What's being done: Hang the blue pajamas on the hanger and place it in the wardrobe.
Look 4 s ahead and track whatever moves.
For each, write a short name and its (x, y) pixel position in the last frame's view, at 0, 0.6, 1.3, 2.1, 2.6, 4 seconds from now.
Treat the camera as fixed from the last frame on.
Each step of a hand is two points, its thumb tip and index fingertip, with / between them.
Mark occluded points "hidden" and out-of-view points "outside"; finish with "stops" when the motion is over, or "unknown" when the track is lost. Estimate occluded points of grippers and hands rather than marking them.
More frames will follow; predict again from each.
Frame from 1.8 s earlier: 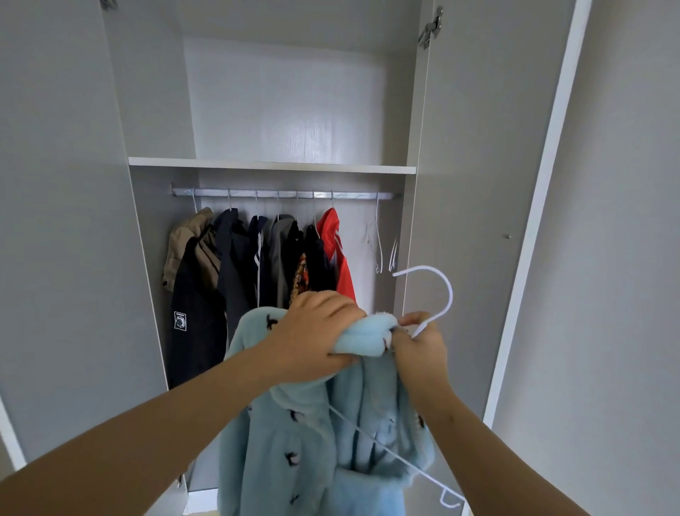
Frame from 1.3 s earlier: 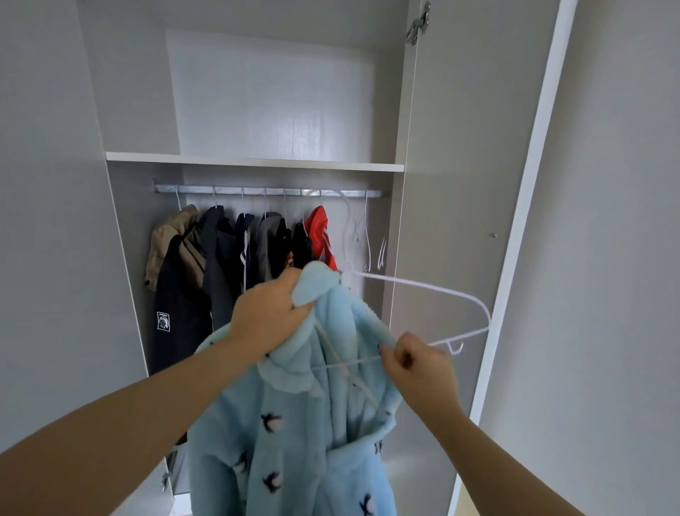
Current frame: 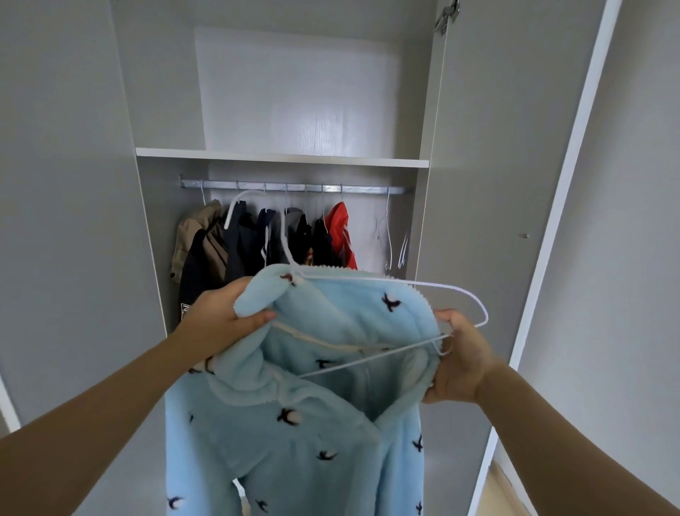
light blue fleece pajama top: (303, 410) (304, 415) (298, 431) (296, 447) (291, 436) (325, 426)
white wire hanger: (329, 309) (313, 320) (275, 338) (295, 326) (302, 308) (360, 296)
left hand: (269, 310)/(268, 280) (265, 317)/(266, 287) (252, 310)/(247, 295) (297, 312)/(284, 288) (304, 309)/(298, 278) (301, 290)/(288, 302)
right hand: (426, 318)/(400, 341) (435, 315)/(412, 331) (403, 348)/(396, 372) (343, 368)/(355, 319) (369, 332)/(367, 316) (417, 327)/(429, 363)

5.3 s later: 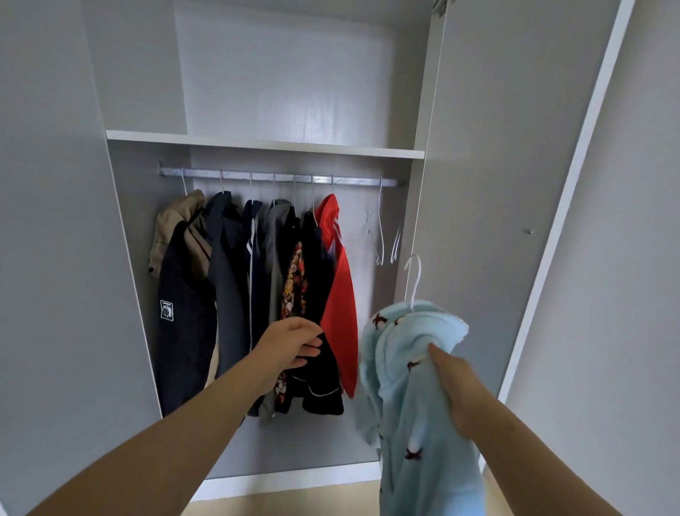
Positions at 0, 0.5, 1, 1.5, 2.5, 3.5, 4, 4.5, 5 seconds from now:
light blue fleece pajama top: (420, 415) (402, 371) (383, 333) (370, 298) (359, 292) (367, 318) (367, 318) hidden hidden
white wire hanger: (412, 301) (373, 256) (350, 210) (352, 187) (350, 186) (341, 193) hidden hidden hidden
left hand: (318, 325)/(324, 329) (322, 272)/(326, 274) (348, 240)/(350, 231) (333, 235)/(336, 227) (340, 227)/(342, 221) (341, 289)/(345, 285) (428, 478)/(433, 486) unknown
right hand: (427, 342)/(412, 351) (398, 302)/(387, 309) (373, 253)/(365, 259) (363, 223)/(355, 224) (352, 222)/(352, 229) (356, 297)/(355, 295) outside/(431, 515) unknown

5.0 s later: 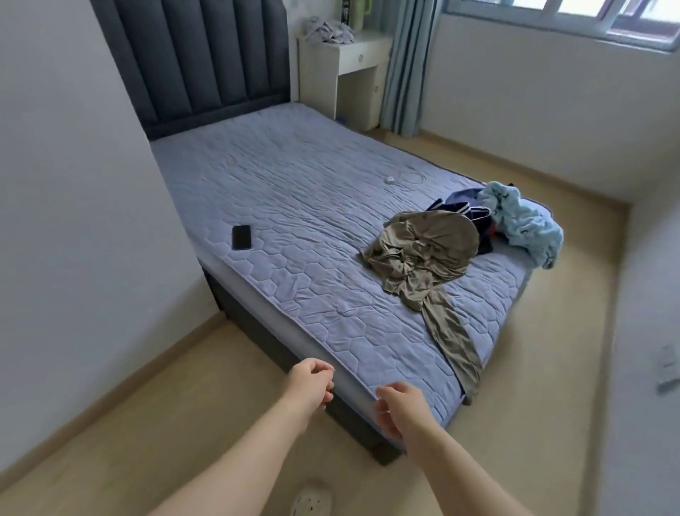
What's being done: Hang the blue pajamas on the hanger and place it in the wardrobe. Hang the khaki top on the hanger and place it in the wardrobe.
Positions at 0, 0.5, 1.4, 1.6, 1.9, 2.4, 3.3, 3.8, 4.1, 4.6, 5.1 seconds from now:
khaki zip-up top: (423, 257) (423, 257) (434, 252) (438, 251) (440, 250) (439, 257) (417, 291) (421, 297) (417, 299) (420, 313) (423, 305)
left hand: (326, 370)/(334, 373) (441, 281)/(448, 280) (428, 301)/(420, 298) (423, 309)/(430, 306) (438, 327)/(442, 327) (413, 313)/(416, 318) (416, 333)/(392, 311) (387, 357)/(374, 353) (404, 315)/(405, 310) (420, 295)/(421, 292) (417, 293)/(420, 294)
right hand: (381, 394)/(373, 397) (487, 300)/(486, 299) (472, 307)/(469, 308) (468, 308)/(467, 309) (458, 300)/(459, 304) (445, 325)/(442, 319) (432, 304)/(431, 305) (443, 302)/(442, 298) (429, 309)/(429, 312) (452, 323)/(462, 326) (444, 311)/(442, 308)

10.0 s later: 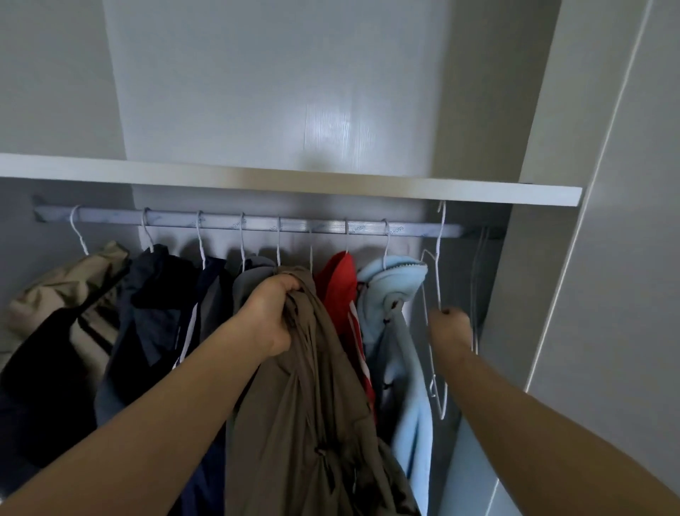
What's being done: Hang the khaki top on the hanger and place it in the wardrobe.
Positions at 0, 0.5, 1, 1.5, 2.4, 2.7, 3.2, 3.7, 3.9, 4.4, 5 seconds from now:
khaki zip-up top: (303, 415) outside hidden hidden hidden hidden hidden hidden hidden hidden hidden
white wire hanger: (437, 314) (461, 477) outside hidden hidden hidden hidden hidden hidden hidden hidden
left hand: (301, 288)/(318, 296) (228, 386)/(238, 412) outside unknown
right hand: (435, 315)/(428, 318) (437, 508)/outside outside unknown

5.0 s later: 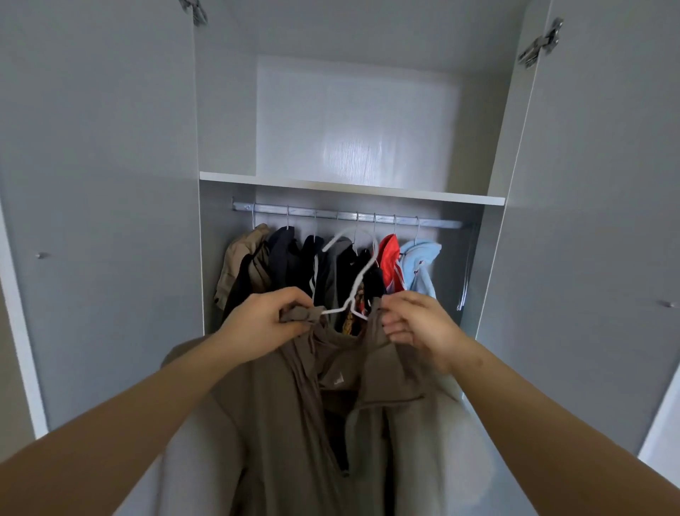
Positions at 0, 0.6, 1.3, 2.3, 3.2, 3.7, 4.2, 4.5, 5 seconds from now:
khaki zip-up top: (324, 420) (326, 416) (332, 420) (311, 415) (324, 422) (335, 429) (415, 448) (455, 433) (470, 382)
white wire hanger: (348, 319) (342, 315) (343, 302) (312, 314) (341, 322) (349, 344) (437, 374) (476, 371) (486, 330)
left hand: (308, 327)/(313, 314) (300, 305)/(306, 286) (326, 266)/(313, 284) (290, 292)/(288, 298) (325, 293)/(314, 311) (334, 318)/(337, 312) (364, 319)/(368, 322) (398, 320)/(401, 324) (422, 306)/(426, 312)
right hand: (379, 299)/(377, 308) (401, 312)/(416, 332) (407, 298)/(414, 293) (469, 302)/(474, 308) (371, 297)/(384, 329) (371, 334)/(383, 358) (452, 371)/(461, 383) (489, 374)/(496, 386) (490, 340)/(489, 348)

